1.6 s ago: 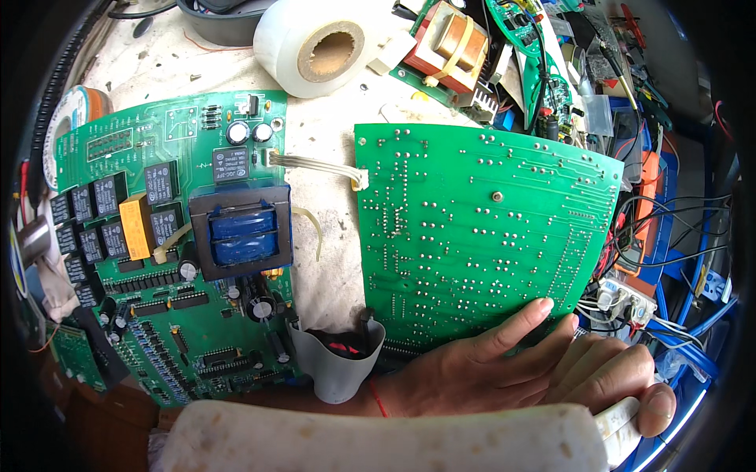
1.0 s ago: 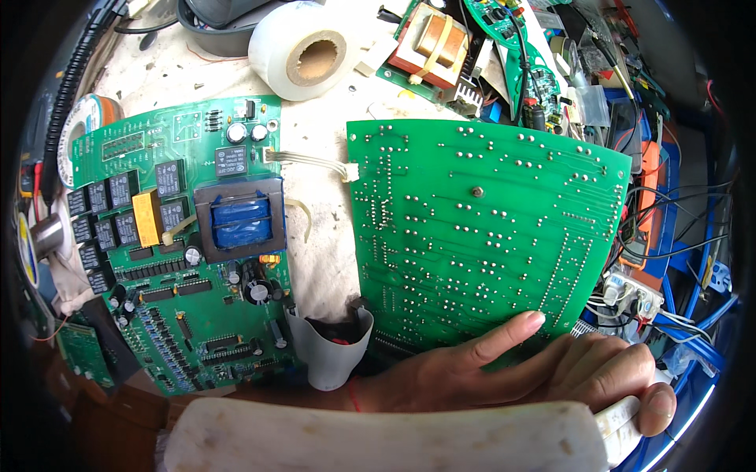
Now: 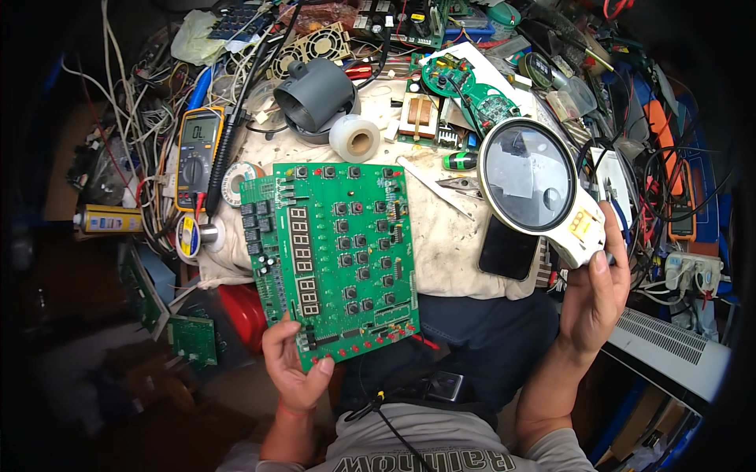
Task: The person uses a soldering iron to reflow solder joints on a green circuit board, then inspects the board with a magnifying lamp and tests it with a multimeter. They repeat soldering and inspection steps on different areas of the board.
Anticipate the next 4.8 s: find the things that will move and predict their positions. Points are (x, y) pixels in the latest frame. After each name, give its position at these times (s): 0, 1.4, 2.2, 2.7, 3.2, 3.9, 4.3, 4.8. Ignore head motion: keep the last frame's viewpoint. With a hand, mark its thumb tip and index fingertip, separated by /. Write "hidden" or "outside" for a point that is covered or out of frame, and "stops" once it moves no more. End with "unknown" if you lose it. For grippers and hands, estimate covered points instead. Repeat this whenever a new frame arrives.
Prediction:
green circuit board with buttons and digit displays: (347, 260) (326, 249) stops
white handheld magnifying lamp: (539, 189) (531, 202) (525, 205) (521, 205) (515, 205) (510, 206) stops
left hand: (330, 363)/(291, 321) (310, 337)/(276, 304) stops
right hand: (599, 253)/(597, 206) (590, 260)/(588, 216) (584, 260)/(584, 215) (579, 261)/(581, 214) (575, 260)/(574, 215) stops

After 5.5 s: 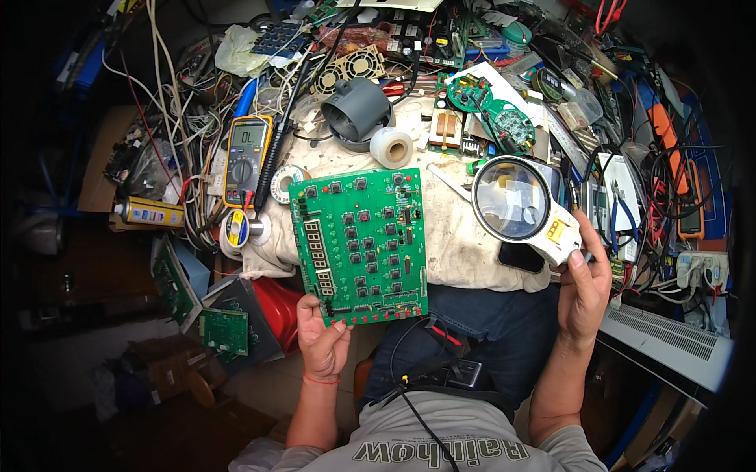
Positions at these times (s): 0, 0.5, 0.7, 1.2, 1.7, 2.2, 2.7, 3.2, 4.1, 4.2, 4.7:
green circuit board with buttons and digit displays: (361, 247) (361, 246) (362, 246) (379, 249) (415, 249) (479, 220) (484, 227) (485, 232) stops
white handheld magnifying lamp: (522, 208) (521, 207) (522, 207) (527, 207) (544, 205) (586, 200) (587, 199) (577, 192) (544, 196) stops
left hand: (343, 324)/(315, 295) (342, 324)/(315, 295) (343, 324)/(316, 295) (355, 339)/(330, 302) (428, 350)/(426, 311) (505, 329)/(532, 291) (526, 297)/(539, 268) (532, 290)/(538, 264) (539, 294)/(539, 279) stops
right hand: (574, 252)/(575, 215) (575, 251)/(574, 214) (574, 250)/(575, 213) (579, 251)/(579, 213) (593, 254)/(593, 218) (627, 258)/(629, 219) (627, 254)/(631, 216) (620, 245)/(624, 207) (594, 241)/(603, 202) stops

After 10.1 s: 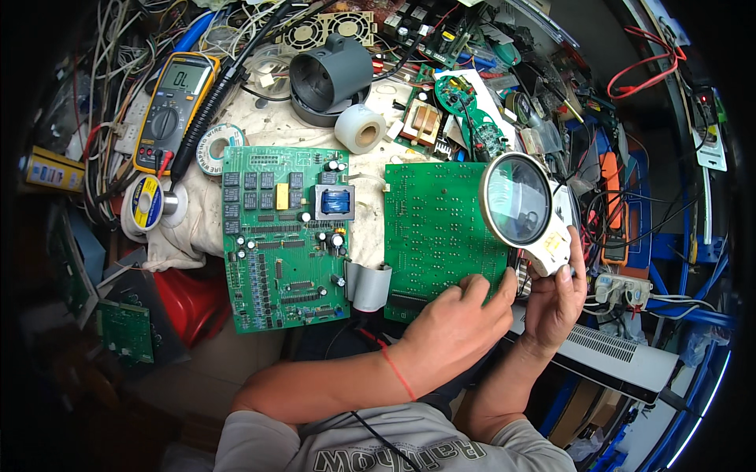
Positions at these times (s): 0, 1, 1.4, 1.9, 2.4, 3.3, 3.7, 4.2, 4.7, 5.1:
green circuit board with buttons and digit displays: (446, 238) (340, 248) (361, 248) (358, 243) stops
white handheld magnifying lamp: (526, 211) (565, 210) (543, 196) stops
left hand: (480, 324)/(493, 306) (300, 340)/(266, 291) (329, 341)/(299, 297) (331, 339)/(302, 292) (308, 343)/(273, 299) (236, 330)/(241, 316) (191, 288)/(197, 275) (182, 248)/(169, 232) (117, 224)/(116, 209) (127, 177)/(131, 165)
right hand: (565, 267)/(567, 228) (566, 245)/(571, 232) (546, 228)/(555, 214) (536, 237)/(555, 223) (541, 247)/(566, 233) (444, 311)/(446, 297) (417, 327)/(415, 314) (442, 323)/(439, 310) (483, 296)/(477, 288) (482, 294)/(476, 285)

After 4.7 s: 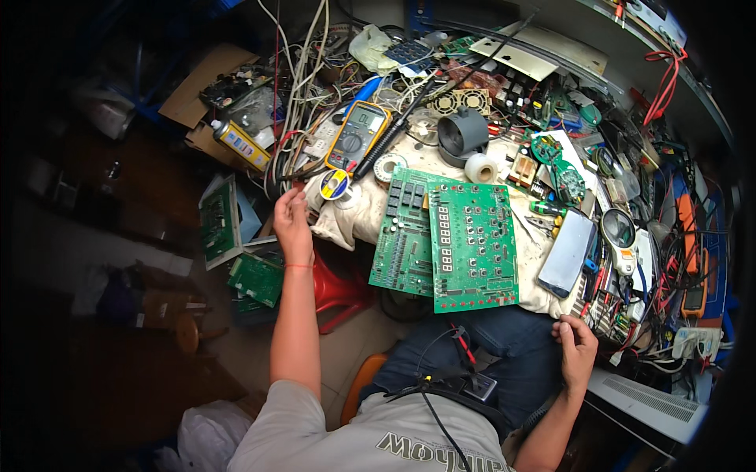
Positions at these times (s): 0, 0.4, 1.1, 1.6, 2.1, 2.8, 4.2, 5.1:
red multimeter probe: (465, 349) (465, 349) (465, 349) (465, 349) (465, 349) hidden (514, 291) (484, 197)
black multimeter probe: hidden hidden hidden hidden hidden hidden (517, 279) (525, 238)
left hand: (297, 197)/(296, 189) (313, 171)/(315, 165) (327, 220)/(325, 211) (347, 273)/(349, 273) (367, 316)/(365, 312) (443, 338)/(443, 332) (495, 271)/(521, 242) (493, 209)/(483, 202)
right hand: (564, 323)/(561, 317) (564, 322)/(561, 316) (564, 320)/(562, 312) (566, 323)/(564, 315) (491, 335)/(489, 328) (484, 330)/(482, 319) (502, 313)/(510, 276) (512, 226)/(513, 213)

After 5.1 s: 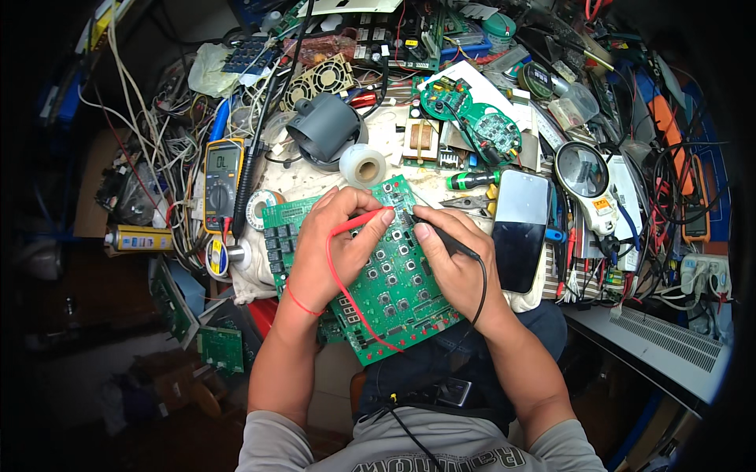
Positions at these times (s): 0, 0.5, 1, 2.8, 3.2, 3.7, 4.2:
red multimeter probe: (361, 219) (355, 213) (345, 222) stops
black multimeter probe: (446, 238) (446, 246) (444, 249) (426, 257) stops
right hand: (423, 231)/(421, 209) (422, 238)/(421, 218) (419, 240)/(422, 221) (412, 246)/(414, 226) (411, 246)/(413, 227) unknown

